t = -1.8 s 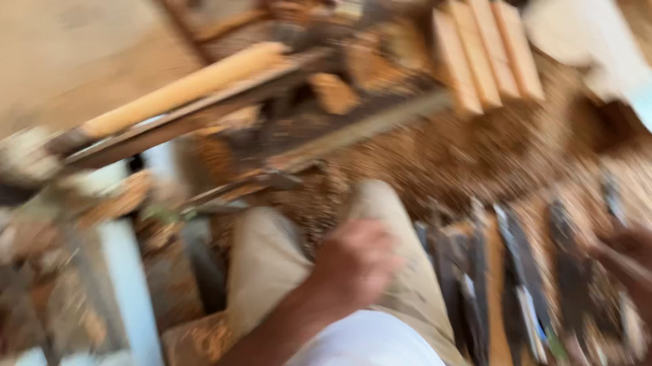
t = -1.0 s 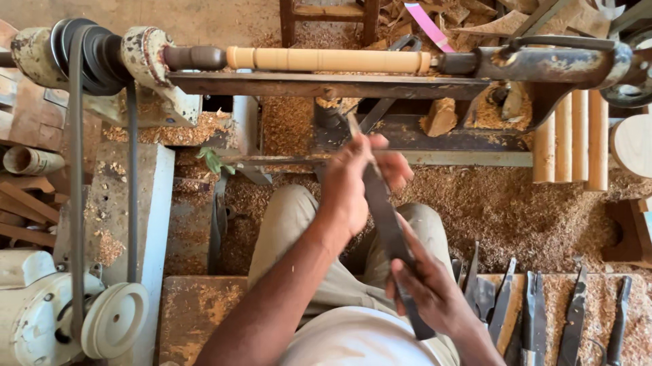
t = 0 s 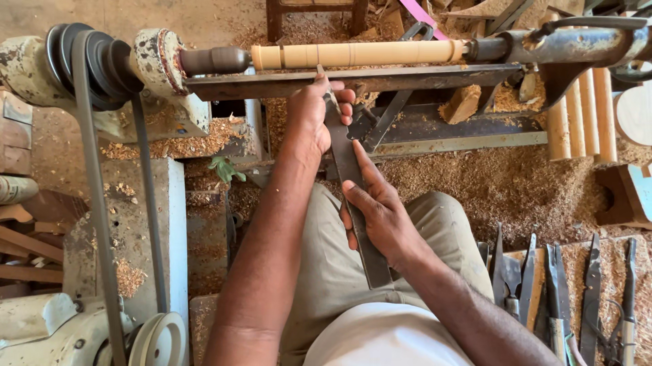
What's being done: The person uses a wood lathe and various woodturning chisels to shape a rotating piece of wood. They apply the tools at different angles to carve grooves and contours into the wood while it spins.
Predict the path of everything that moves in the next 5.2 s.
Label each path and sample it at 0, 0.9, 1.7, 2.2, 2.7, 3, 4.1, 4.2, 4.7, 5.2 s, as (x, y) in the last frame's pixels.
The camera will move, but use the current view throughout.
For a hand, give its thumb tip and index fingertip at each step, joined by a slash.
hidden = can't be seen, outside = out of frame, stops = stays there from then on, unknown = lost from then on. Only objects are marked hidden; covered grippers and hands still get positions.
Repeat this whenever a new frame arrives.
flat steel chisel with square end: (352, 183) (357, 192) (367, 184) (383, 177) (359, 190) (403, 176) (370, 195) (374, 193) (382, 186) (380, 196)
left hand: (323, 72)/(341, 83) (327, 73)/(345, 90) (330, 70)/(348, 86) (328, 77)/(343, 83) (336, 74)/(352, 90) (330, 75)/(341, 79) (334, 71)/(350, 87) (332, 71)/(350, 86) (326, 78)/(346, 91) (328, 80)/(344, 89)
right hand: (347, 186)/(357, 144) (348, 190)/(359, 148) (359, 183)/(366, 142) (376, 174)/(377, 136) (356, 186)/(366, 144) (396, 172)/(389, 133) (361, 191)/(370, 147) (367, 190)/(373, 146) (379, 189)/(377, 146) (372, 187)/(374, 148)

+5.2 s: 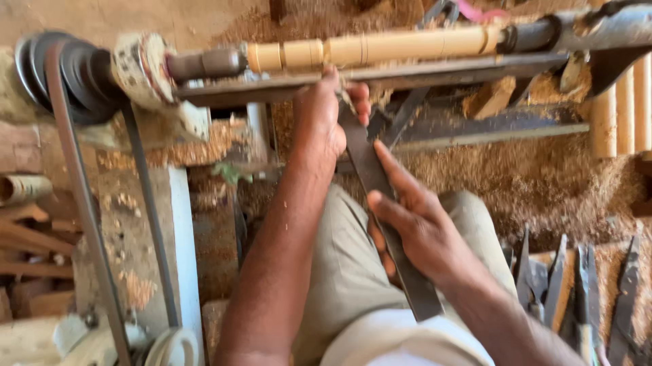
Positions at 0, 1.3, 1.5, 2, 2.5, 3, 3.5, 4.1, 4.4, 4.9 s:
flat steel chisel with square end: (382, 198) (361, 195) (390, 193) (361, 194) (349, 196) (384, 191) (353, 198) (363, 202) (348, 202) (364, 196)
left hand: (329, 62)/(348, 73) (323, 63)/(347, 80) (326, 67)/(352, 82) (313, 72)/(339, 86) (321, 62)/(343, 81) (326, 67)/(348, 79) (327, 62)/(344, 75) (334, 60)/(355, 78) (339, 62)/(356, 79) (333, 63)/(353, 80)
right hand: (371, 195)/(377, 145) (359, 203)/(366, 148) (383, 199)/(383, 147) (356, 205)/(361, 151) (338, 205)/(354, 154) (371, 192)/(375, 140) (337, 202)/(356, 149) (345, 201)/(364, 152) (331, 206)/(356, 156) (348, 199)/(362, 150)

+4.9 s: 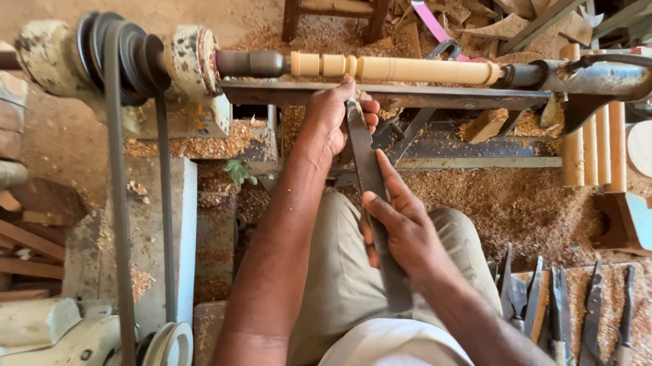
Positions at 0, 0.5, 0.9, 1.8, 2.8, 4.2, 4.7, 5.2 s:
flat steel chisel with square end: (375, 198) (383, 195) (370, 202) (414, 187) (400, 197) (516, 300) (513, 328) (529, 314)
long tapered chisel with pointed tang: (505, 285) (505, 285) (505, 285) (505, 285) (505, 285) (505, 285) (505, 285) outside
right hand: (368, 196)/(378, 154) (383, 193)/(384, 151) (368, 198)/(378, 154) (415, 181)/(405, 140) (397, 189)/(392, 147) (529, 312)/(523, 305) (518, 360)/(527, 360) (495, 306)/(500, 300)

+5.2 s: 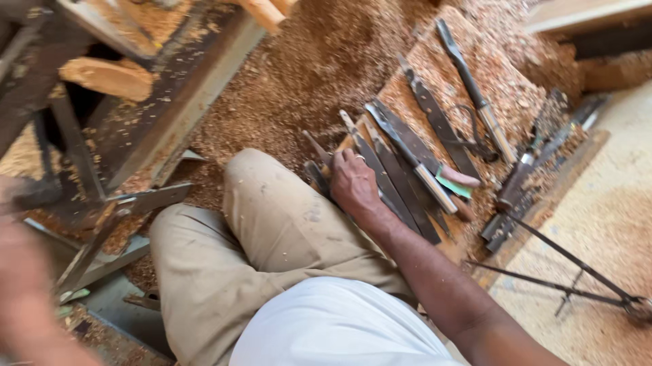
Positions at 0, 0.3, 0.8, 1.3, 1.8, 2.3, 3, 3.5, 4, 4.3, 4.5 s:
long tapered chisel with pointed tang: (357, 190) (361, 215) (269, 100) (58, 246) (78, 279) (84, 283) (85, 270) (101, 261) (109, 260) (107, 250) (110, 242)
left hand: (53, 196)/(51, 207) (241, 238)/(244, 237) (211, 174)/(260, 158) outside outside outside outside outside outside outside outside
right hand: (338, 172)/(337, 162) (319, 184)/(320, 168) (302, 209)/(302, 175) (157, 280)/(122, 225) outside outside outside outside outside outside outside

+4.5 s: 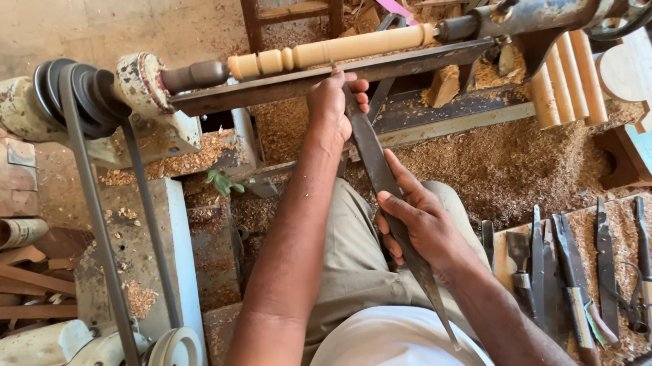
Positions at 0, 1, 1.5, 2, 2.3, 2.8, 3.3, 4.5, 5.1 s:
long tapered chisel with pointed tang: (385, 191) (378, 188) (378, 187) (409, 190) (410, 188) (385, 184) (415, 179) (400, 184) (404, 191)
left hand: (340, 67)/(353, 72) (334, 60)/(349, 71) (339, 57)/(354, 70) (334, 64)/(352, 75) (333, 66)/(350, 78) (340, 59)/(355, 70) (329, 62)/(349, 72) (323, 71)/(341, 79) (332, 68)/(352, 81)
right hand: (382, 196)/(389, 153) (378, 189)/(386, 147) (378, 192)/(388, 149) (405, 187)/(401, 143) (406, 186)/(402, 143) (383, 186)/(391, 143) (409, 179)/(401, 137) (402, 188)/(396, 144) (401, 192)/(399, 147)

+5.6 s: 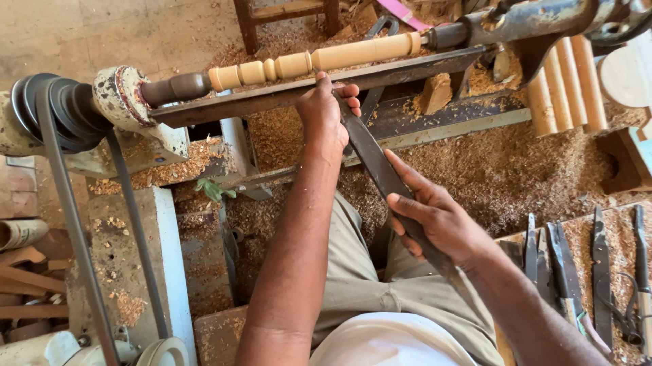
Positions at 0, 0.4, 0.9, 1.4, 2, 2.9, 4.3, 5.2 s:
long tapered chisel with pointed tang: (395, 193) (438, 178) (446, 161) (444, 161) (435, 169) (436, 166) (434, 168) (411, 184)
left hand: (321, 72)/(340, 83) (341, 70)/(356, 76) (333, 68)/(348, 76) (321, 74)/(338, 81) (318, 77)/(337, 85) (325, 77)/(341, 87) (313, 80)/(341, 90) (304, 83)/(328, 95)
right hand: (392, 199)/(389, 153) (432, 181)/(418, 137) (447, 165)/(422, 125) (443, 167)/(416, 128) (436, 176)/(412, 134) (442, 172)/(416, 133) (438, 176)/(415, 138) (412, 190)/(393, 148)

